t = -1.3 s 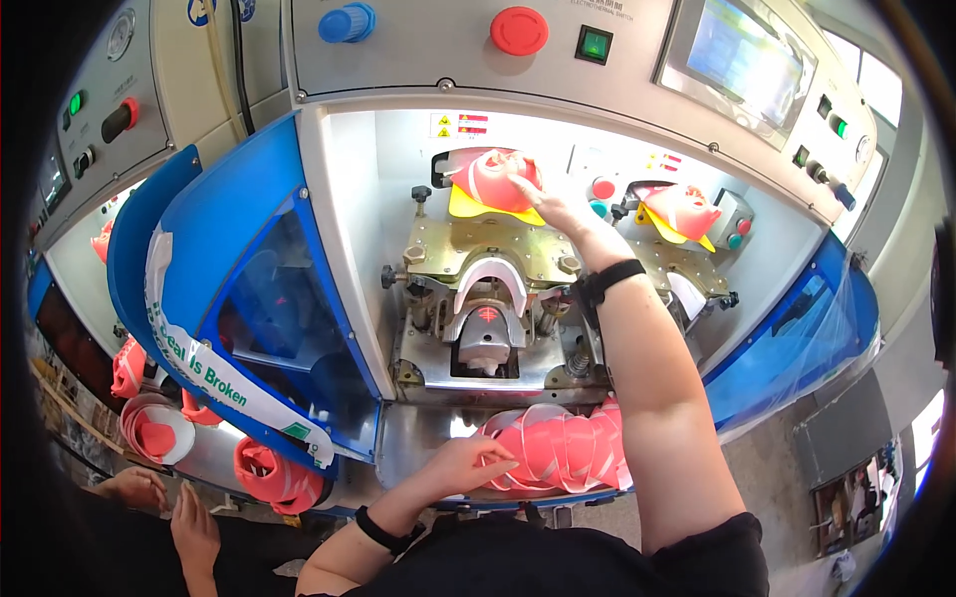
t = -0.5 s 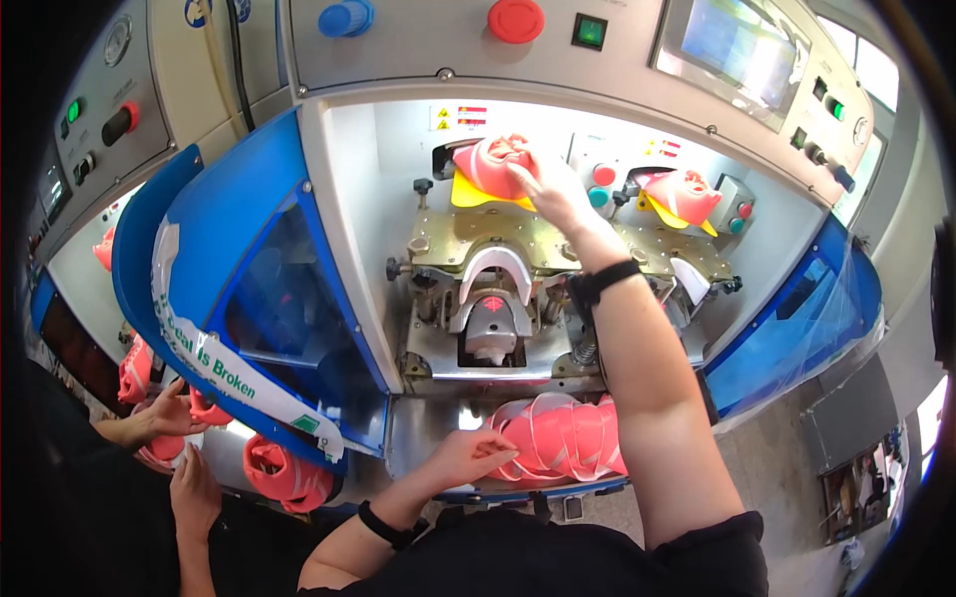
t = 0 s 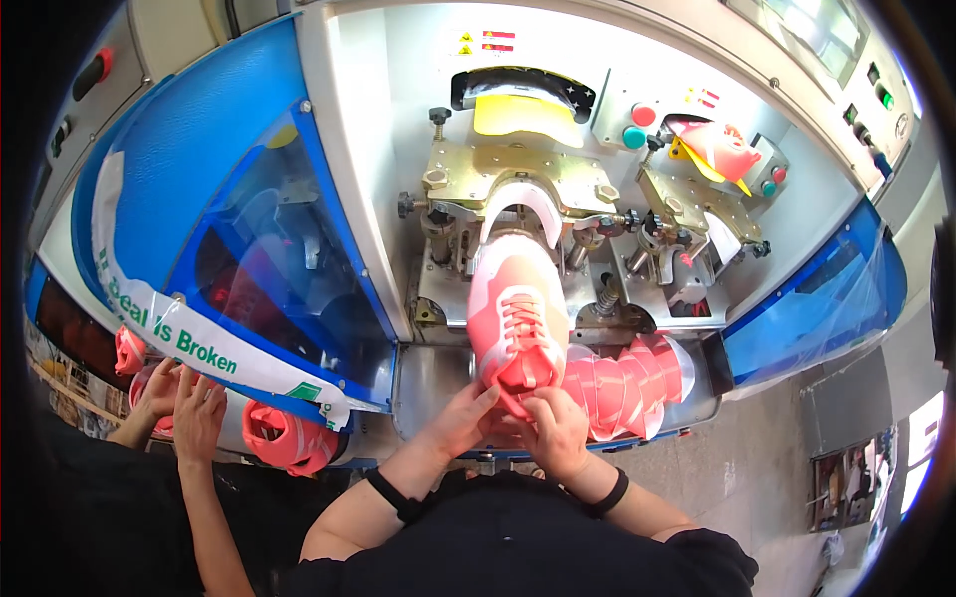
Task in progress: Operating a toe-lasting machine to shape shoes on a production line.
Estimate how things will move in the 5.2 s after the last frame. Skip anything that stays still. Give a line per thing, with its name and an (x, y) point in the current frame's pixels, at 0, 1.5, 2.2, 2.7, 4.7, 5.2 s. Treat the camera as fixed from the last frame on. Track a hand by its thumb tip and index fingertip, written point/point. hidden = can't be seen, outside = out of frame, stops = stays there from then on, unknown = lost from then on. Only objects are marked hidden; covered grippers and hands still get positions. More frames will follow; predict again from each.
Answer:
pink laced shoe upper: (517, 321) (509, 288) (517, 297) (508, 302) stops
pink laced shoe upper: hidden hidden (693, 371) (683, 351) (522, 96) (522, 96)
left hand: (493, 384)/(515, 370) (480, 333)/(499, 341) (487, 344)/(505, 352) (506, 384)/(533, 405) (405, 402)/(463, 369) (534, 365)/(579, 368)
right hand: (515, 408)/(529, 397) (487, 312)/(501, 283) (507, 320)/(517, 286) (690, 344)/(694, 341) (597, 151)/(615, 141) (706, 187)/(709, 192)

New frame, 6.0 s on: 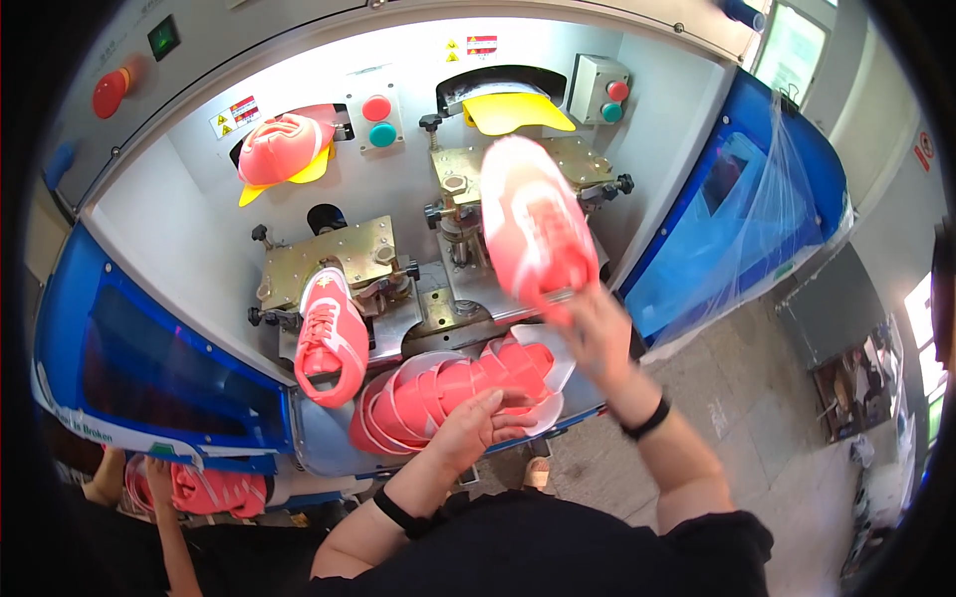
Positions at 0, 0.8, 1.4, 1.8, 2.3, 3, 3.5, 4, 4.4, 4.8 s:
pink laced shoe upper: (536, 227) (547, 281) (540, 282) (541, 281) (542, 275) (549, 288) (542, 294) (557, 297) stops
pink laced shoe upper: hidden hidden hidden hidden hidden hidden (545, 401) (553, 400) (648, 320) (487, 360)
left hand: (496, 394)/(522, 394) (545, 319)/(558, 316) (538, 324)/(549, 324) (540, 325)/(549, 325) (543, 327)/(550, 327) (554, 343)/(567, 350) (521, 436)/(505, 393) (527, 444)/(538, 421) (549, 483)/(556, 421) (359, 461)/(406, 430)
right hand: (548, 316)/(559, 301) (558, 296)/(554, 262) (548, 305)/(545, 278) (550, 307)/(546, 279) (542, 292)/(544, 265) (551, 310)/(548, 292) (553, 307)/(552, 285) (569, 383)/(568, 388) (569, 382)/(567, 373) (578, 467)/(574, 411)

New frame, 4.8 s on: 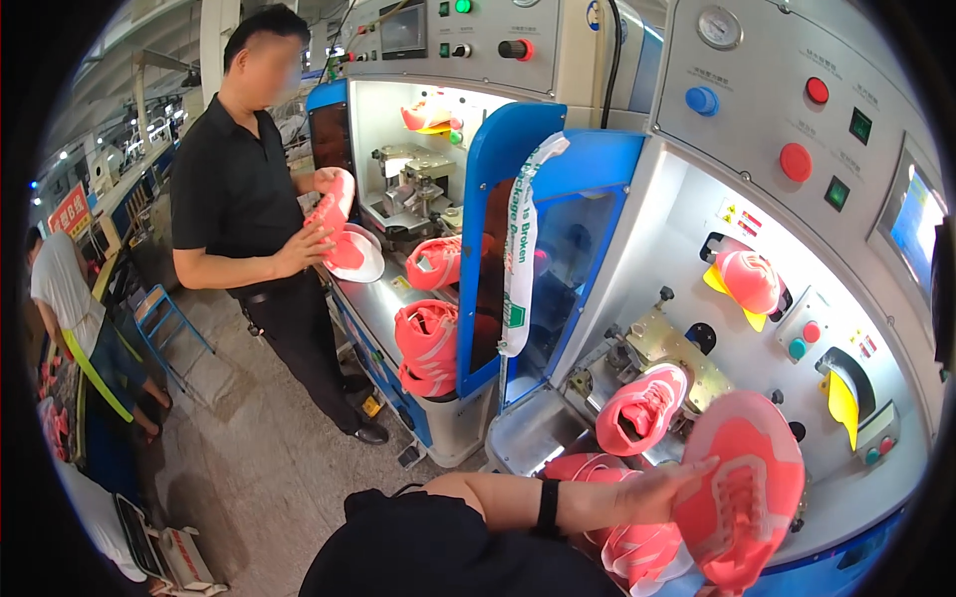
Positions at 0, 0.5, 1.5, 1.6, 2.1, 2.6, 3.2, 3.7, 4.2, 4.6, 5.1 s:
pink laced shoe upper: (642, 409) (642, 409) (642, 409) (642, 409) (649, 413) (646, 386) (644, 374) (649, 370) (658, 372) stops
pink laced shoe upper: (739, 487) (685, 470) (845, 369) stops
left hand: (716, 459)/(742, 469) (666, 432)/(679, 418) (609, 426)/(625, 428) (601, 431)/(616, 435) (603, 412)/(609, 418) (613, 394)/(613, 406) (613, 387)/(611, 396) (616, 380)/(619, 391) (616, 386)/(624, 397) stops
right hand: (742, 567)/(758, 544) (692, 560)/(706, 548) (855, 419)/(860, 418) (849, 434)/(852, 429) (781, 492)/(775, 488) (605, 439)/(630, 416) (598, 426)/(627, 406) (595, 422)/(640, 391) (600, 429)/(632, 401) stops

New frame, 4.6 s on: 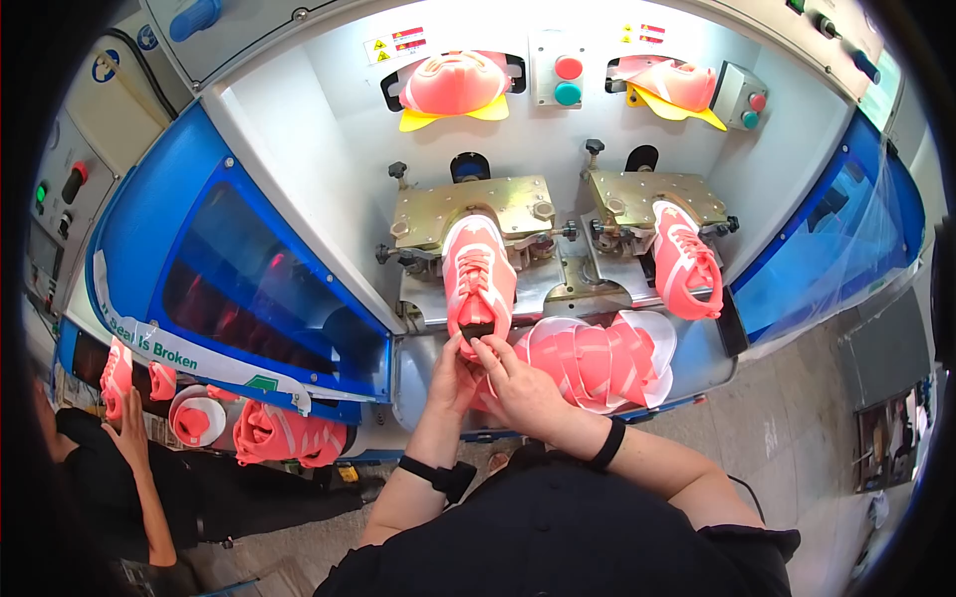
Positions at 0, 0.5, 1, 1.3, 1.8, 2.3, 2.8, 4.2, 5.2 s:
pink laced shoe upper: (478, 279) (479, 281) (483, 283) (481, 280) (475, 324) (622, 383) (694, 398) (707, 350) (707, 350)
pink laced shoe upper: (454, 84) (454, 84) (454, 84) (454, 84) (454, 84) (454, 84) (454, 84) (454, 84) (488, 299)
left hand: (454, 334)/(472, 332) (454, 335)/(471, 335) (468, 399)/(467, 399) (526, 454)/(533, 448) (543, 440)/(544, 439) (571, 344)/(589, 329) (669, 341)/(675, 331) outside (446, 347)/(470, 335)
right hand: (488, 393)/(480, 343) (488, 392)/(482, 343) (486, 353)/(495, 339) (478, 352)/(491, 335) (481, 394)/(506, 373) (647, 438)/(655, 430) (696, 455)/(704, 447) (651, 261)/(661, 266) (472, 380)/(478, 360)

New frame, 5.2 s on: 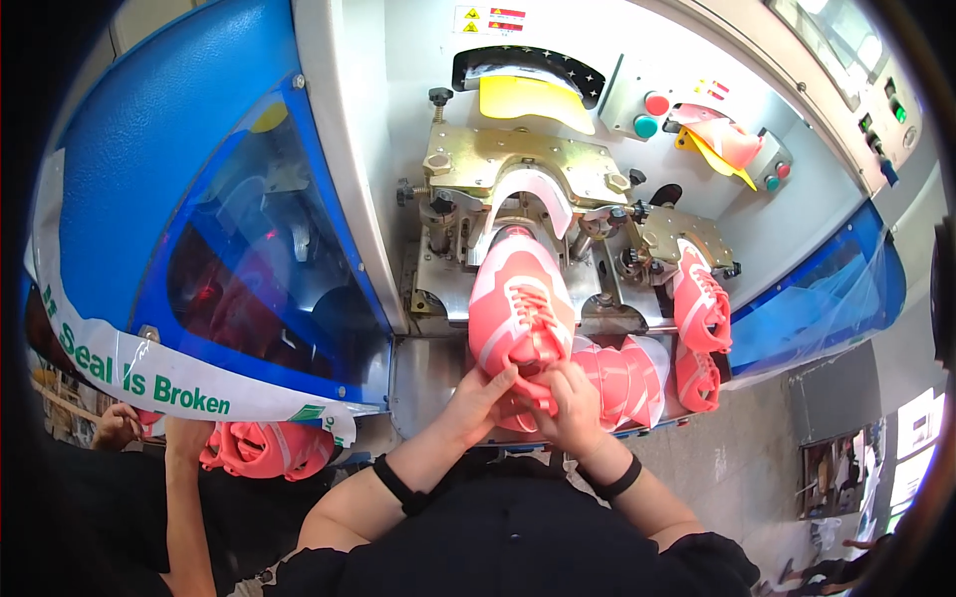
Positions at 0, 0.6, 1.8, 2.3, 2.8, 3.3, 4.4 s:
pink laced shoe upper: (521, 310) (512, 289) stops
pink laced shoe upper: hidden hidden (644, 371) (644, 371) (681, 366) (675, 328) (567, 88)
left hand: (510, 365)/(522, 351) (499, 335)/(510, 331) (494, 337)/(508, 341) (480, 338)/(510, 349) (646, 391)/(640, 424) (690, 353)/(693, 327) (470, 430)/(510, 387)
right hand: (528, 401)/(540, 380) (511, 333)/(520, 289) (503, 315)/(512, 277) (630, 351)/(633, 342) (703, 370)/(701, 372) (759, 376)/(750, 356) (599, 129)/(620, 119)

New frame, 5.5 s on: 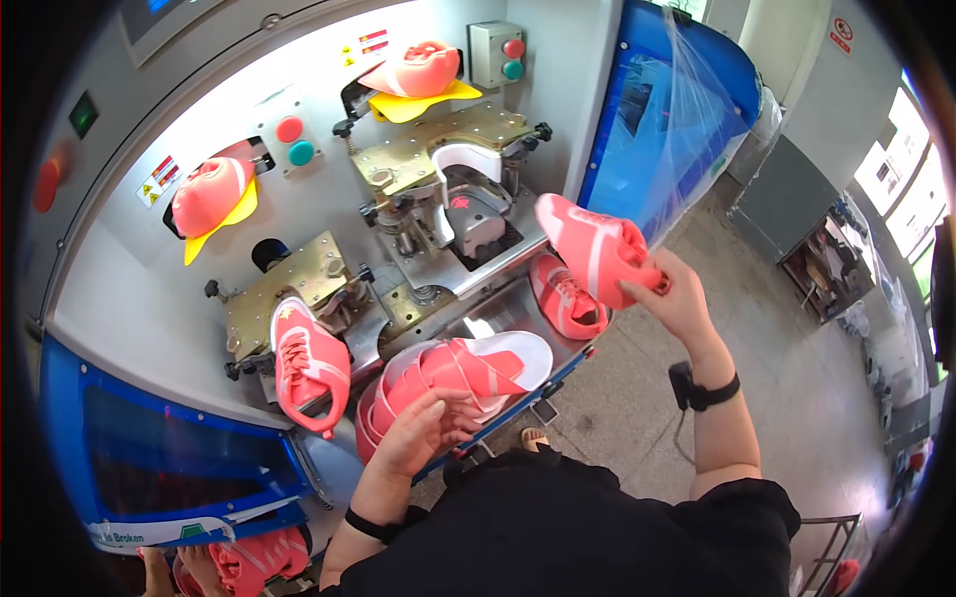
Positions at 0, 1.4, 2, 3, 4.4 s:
pink laced shoe upper: (600, 251) (609, 328) stops
pink laced shoe upper: (414, 72) (487, 69) (532, 212) (518, 270) (497, 263)
left hand: (438, 403)/(466, 395) (530, 451)/(536, 437) (433, 510)/(451, 496) (540, 311)/(530, 299) (522, 291)/(529, 290)
right hand: (630, 281)/(643, 273) (518, 72)/(525, 41) (532, 322)/(537, 295) (589, 325)/(590, 291) (517, 275)/(503, 253)

